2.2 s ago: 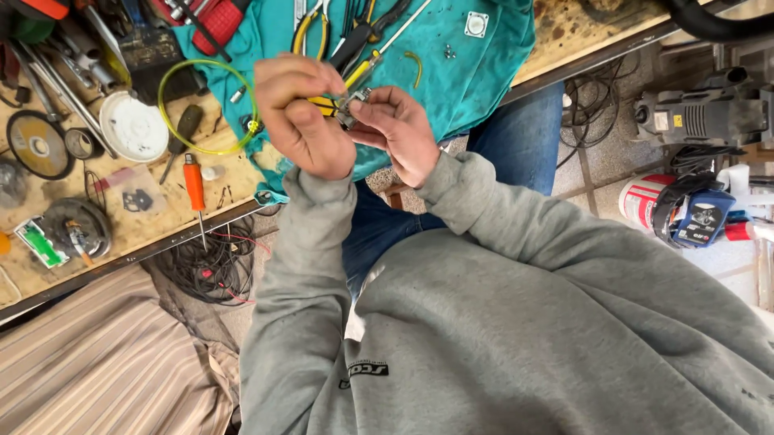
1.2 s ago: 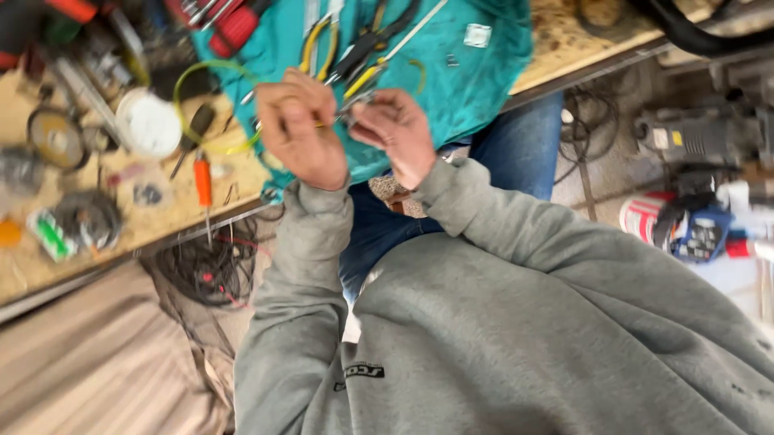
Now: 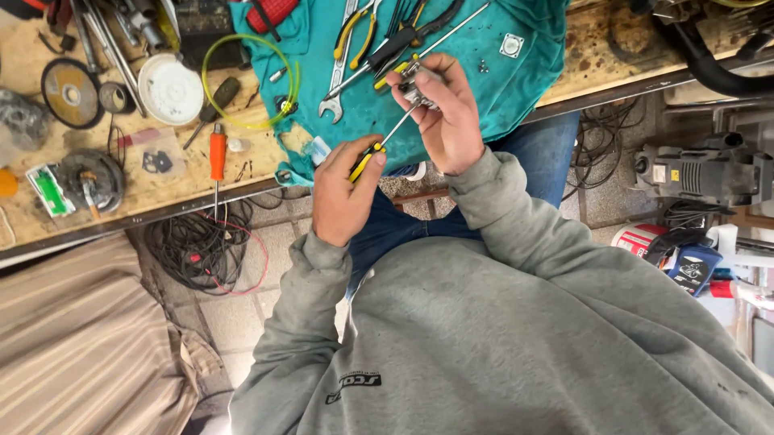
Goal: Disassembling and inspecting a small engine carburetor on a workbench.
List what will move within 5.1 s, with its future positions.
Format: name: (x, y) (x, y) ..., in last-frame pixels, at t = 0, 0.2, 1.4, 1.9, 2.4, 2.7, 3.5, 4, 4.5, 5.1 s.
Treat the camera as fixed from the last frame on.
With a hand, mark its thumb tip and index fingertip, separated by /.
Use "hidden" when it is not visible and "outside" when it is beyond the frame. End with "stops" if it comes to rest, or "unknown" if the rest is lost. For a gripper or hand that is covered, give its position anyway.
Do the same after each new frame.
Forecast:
small metal carburetor: (415, 88) (416, 85) (428, 57) (420, 43) (425, 46) (425, 50) stops
short yellow and black screwdriver: (380, 145) (382, 143) (383, 115) (383, 99) stops
left hand: (381, 160)/(380, 140) (384, 158)/(382, 137) (384, 132)/(384, 113) (375, 110)/(393, 106) (383, 114)/(393, 101) (385, 114)/(396, 102) (385, 113)/(400, 103) stops
right hand: (425, 78)/(425, 64) (423, 77)/(413, 49) (443, 32)/(416, 19) (430, 24)/(407, 16) outside/(409, 30) outside/(411, 27) outside/(414, 30) outside/(413, 30) stops

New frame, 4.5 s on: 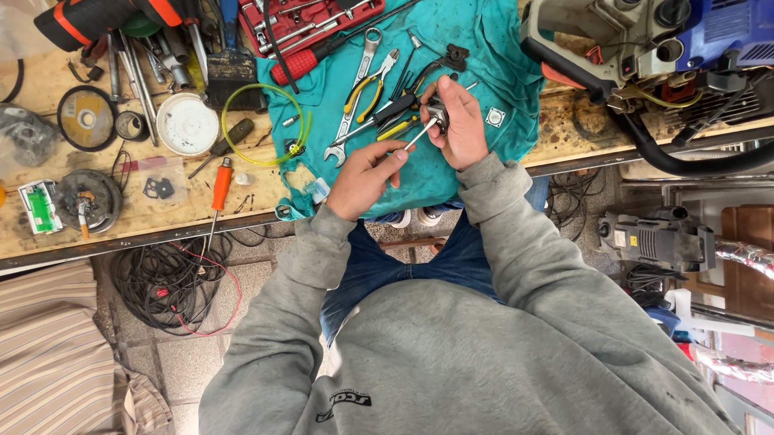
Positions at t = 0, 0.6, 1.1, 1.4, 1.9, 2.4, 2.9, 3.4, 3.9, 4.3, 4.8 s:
small metal carburetor: (437, 114) (437, 114) (434, 114) (433, 106) (431, 98) (437, 100) (435, 105) (434, 103) (428, 110) (422, 100) (404, 131)
short yellow and black screwdriver: (404, 149) (404, 148) (401, 153) (405, 141) (406, 121) (394, 130) (412, 130) (420, 118) (414, 124) (298, 124) (321, 92)
left hand: (402, 155)/(414, 152) (401, 152)/(412, 152) (397, 150)/(408, 160) (398, 142)/(407, 159) (393, 130)/(382, 141) (399, 139)/(384, 155) (398, 136)/(382, 180) (403, 131)/(386, 164) (399, 133)/(380, 168) (302, 152)/(290, 126) (307, 129)/(306, 104)
right hand: (448, 80)/(428, 97) (448, 80)/(427, 97) (438, 79)/(421, 103) (441, 72)/(423, 96) (441, 72)/(419, 96) (444, 77)/(423, 88) (439, 88)/(420, 100) (446, 88)/(423, 97) (436, 86)/(420, 101) (391, 117)/(403, 98) (389, 155)/(388, 117)

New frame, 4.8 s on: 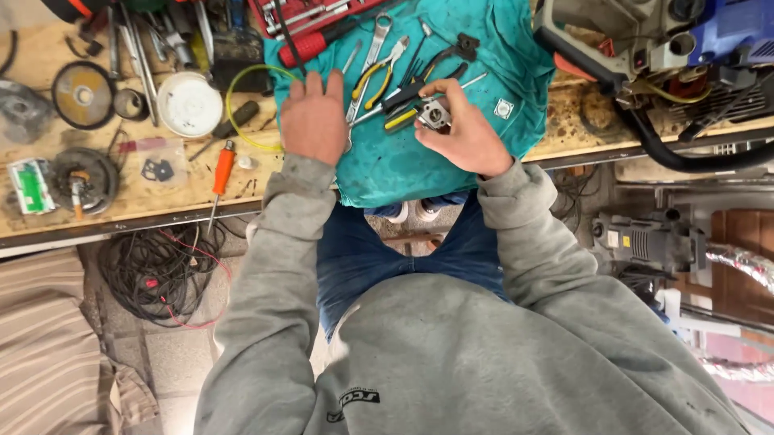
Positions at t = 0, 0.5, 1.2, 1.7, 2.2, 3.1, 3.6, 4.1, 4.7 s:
small metal carburetor: (434, 112) (406, 139) (410, 143) (412, 143) (414, 129) stops
cigarette: (77, 203) (77, 203) (77, 203) (77, 203) (77, 203) (76, 185) (75, 175) (34, 156) hidden
left hand: (331, 104)/(333, 76) (405, 157)/(395, 119) (407, 159)/(401, 129) (411, 163)/(398, 127) (402, 171)/(389, 140) (116, 177)/(65, 176) (88, 187)/(70, 172) (48, 184)/(39, 175) (319, 181)/(334, 186)
right hand: (421, 136)/(424, 95) (408, 157)/(406, 127) (420, 158)/(414, 128) (423, 155)/(425, 123) (427, 156)/(438, 121) (439, 144)/(448, 105) (428, 150)/(453, 85) (434, 146)/(465, 79) (456, 122)/(475, 95)

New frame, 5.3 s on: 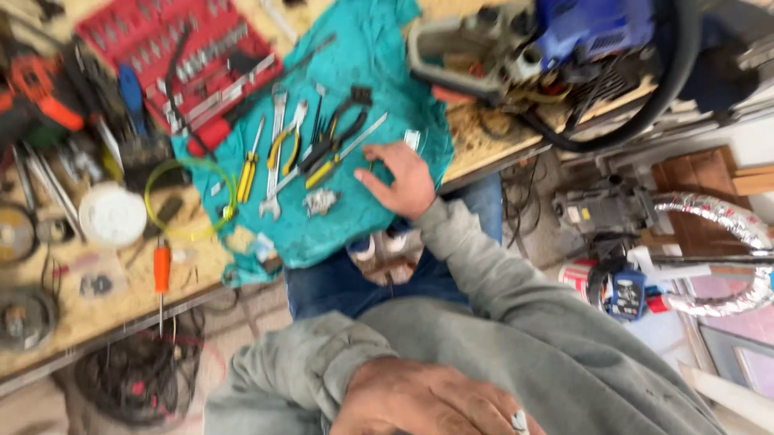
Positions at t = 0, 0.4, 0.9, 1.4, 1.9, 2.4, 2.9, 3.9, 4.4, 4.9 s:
left hand: outside/(490, 433) (292, 150)/(270, 107) (333, 221)/(296, 172) (331, 208)/(318, 190) (332, 199)/(315, 178) (334, 193)/(313, 173) (325, 174)/(314, 162) (317, 195)/(305, 173) (332, 183)/(298, 145) (300, 128)/(269, 85)
right hand: (356, 175)/(363, 151) (334, 160)/(338, 121) (327, 163)/(326, 124) (341, 147)/(334, 127) (344, 156)/(338, 142) (346, 152)/(340, 139) (340, 176)/(340, 156) (344, 191)/(342, 167) (341, 149)/(343, 99) (336, 134)/(344, 82)

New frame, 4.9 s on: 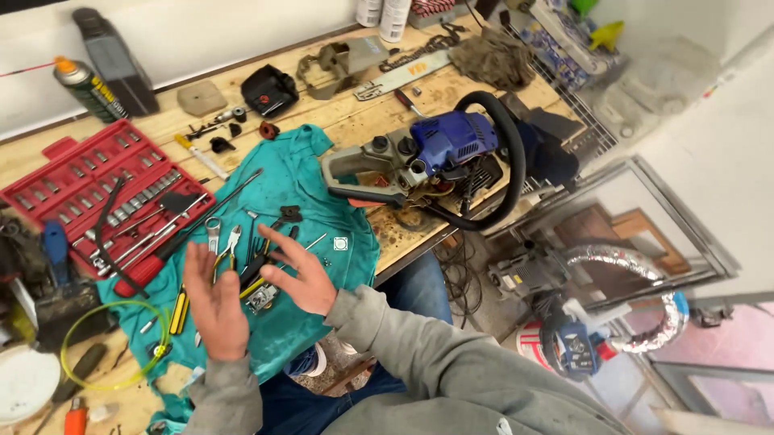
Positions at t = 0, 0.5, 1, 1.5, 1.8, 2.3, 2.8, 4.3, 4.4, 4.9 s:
loop of yellow-green fuel hose: (114, 344) (114, 344) (114, 344) (114, 344) (114, 344) (114, 344) (114, 344) (149, 373) (149, 375) (136, 386)
left hand: (229, 278)/(195, 251) (237, 294)/(181, 275) outside outside outside outside outside (154, 394)/(150, 379) (156, 394)/(150, 379) (147, 422)/(152, 394)
right hand: (263, 274)/(261, 230) (262, 280)/(253, 245) (257, 291)/(248, 263) (261, 291)/(248, 271) (263, 309)/(254, 293) (243, 328)/(235, 315) (257, 318)/(253, 300) (263, 343)/(253, 323) stops

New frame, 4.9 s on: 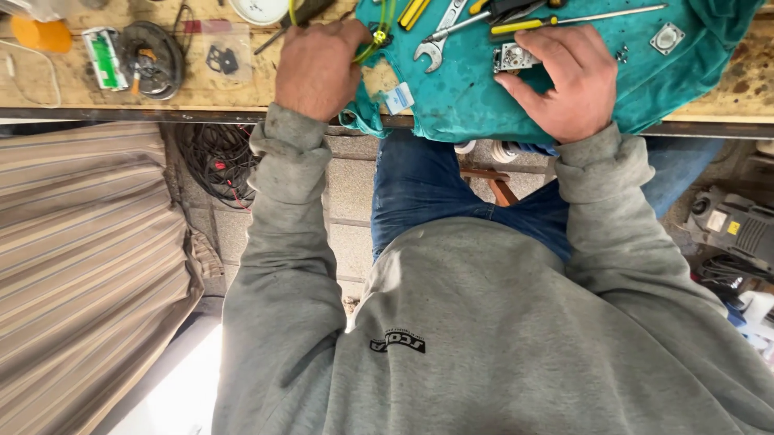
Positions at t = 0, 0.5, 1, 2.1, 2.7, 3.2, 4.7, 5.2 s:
loop of yellow-green fuel hose: (345, 17) (311, 3) hidden hidden hidden hidden hidden hidden
left hand: (340, 63)/(357, 37) (331, 49)/(335, 19) outside (376, 43)/(379, 19) (374, 42)/(372, 24) (377, 32)/(376, 14) (307, 21)/outside (326, 10)/outside
right hand: (499, 72)/(519, 35) (503, 78)/(526, 40) (506, 71)/(536, 21) (505, 73)/(534, 23) (505, 73)/(534, 24) (507, 75)/(537, 20) (516, 74)/(535, 33) (511, 74)/(533, 33)

